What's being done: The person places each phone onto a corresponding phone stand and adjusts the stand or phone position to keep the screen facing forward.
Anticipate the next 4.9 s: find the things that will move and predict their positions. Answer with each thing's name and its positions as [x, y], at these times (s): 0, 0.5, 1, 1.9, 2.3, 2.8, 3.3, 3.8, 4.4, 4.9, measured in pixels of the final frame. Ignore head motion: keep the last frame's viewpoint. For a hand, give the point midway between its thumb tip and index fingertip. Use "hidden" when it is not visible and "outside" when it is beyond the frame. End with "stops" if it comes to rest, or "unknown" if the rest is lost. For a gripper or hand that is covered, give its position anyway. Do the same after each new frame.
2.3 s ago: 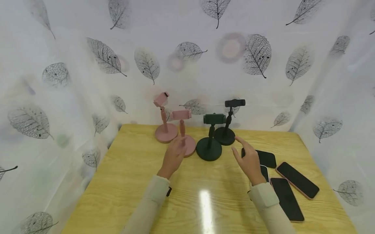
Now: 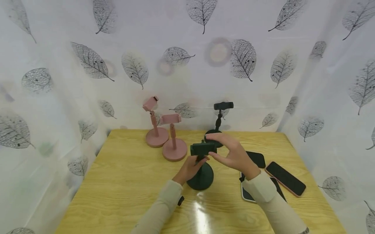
left hand: [208, 159] [206, 159] [206, 160] [203, 161] [201, 157] [203, 164] stops
right hand: [208, 146] [193, 155] [191, 150] [188, 153] [194, 152] [260, 155] [277, 171] [277, 172] [275, 171] [278, 167]

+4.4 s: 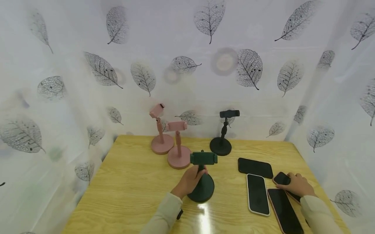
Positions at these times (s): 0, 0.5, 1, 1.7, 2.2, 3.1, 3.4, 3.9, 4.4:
phone in pink case: [291, 187] [293, 183] [293, 185] [298, 186] [299, 182] [252, 158] [232, 153] [231, 165] [232, 173]
right hand: [283, 182] [286, 177] [289, 177] [295, 178] [299, 172] [261, 148] [248, 146] [235, 157] [229, 171]

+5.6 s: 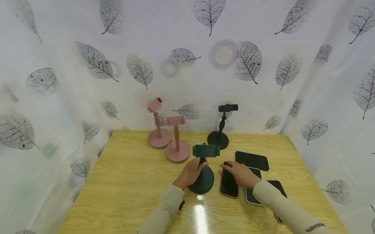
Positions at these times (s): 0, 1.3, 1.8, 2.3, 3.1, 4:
phone in pink case: [229, 179] [229, 169] [235, 155] [241, 147] [216, 147] [210, 147]
left hand: [207, 165] [209, 165] [208, 164] [210, 163] [209, 161] [199, 152]
right hand: [227, 172] [227, 164] [234, 151] [239, 139] [211, 144] [205, 144]

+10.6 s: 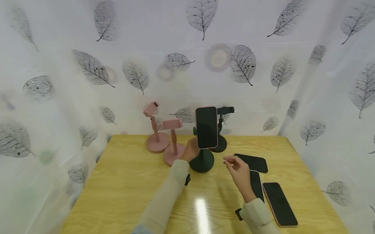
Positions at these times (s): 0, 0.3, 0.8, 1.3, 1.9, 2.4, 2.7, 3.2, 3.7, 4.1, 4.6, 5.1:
pink phone stand: [174, 141] [174, 141] [174, 141] [174, 141] [174, 142] [176, 155] [181, 163] [191, 171] [202, 175] stops
phone in pink case: [280, 204] [280, 204] [280, 204] [278, 203] [277, 205] [278, 204] [277, 203] [275, 202] [275, 201] [277, 194] [284, 185] [281, 186]
right hand: [225, 161] [238, 169] [261, 176] [270, 195] [267, 197] [267, 195] [268, 195] [270, 195] [275, 200] [281, 191] [290, 183] [285, 185]

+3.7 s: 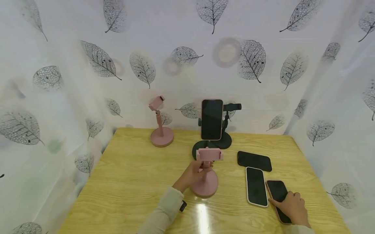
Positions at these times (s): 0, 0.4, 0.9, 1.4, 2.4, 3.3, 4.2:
phone in pink case: [282, 201] [285, 194] [292, 185] [290, 186] [292, 185] [288, 191] [285, 177]
right hand: [278, 199] [285, 190] [294, 183] [289, 185] [292, 185] [290, 194] [286, 173]

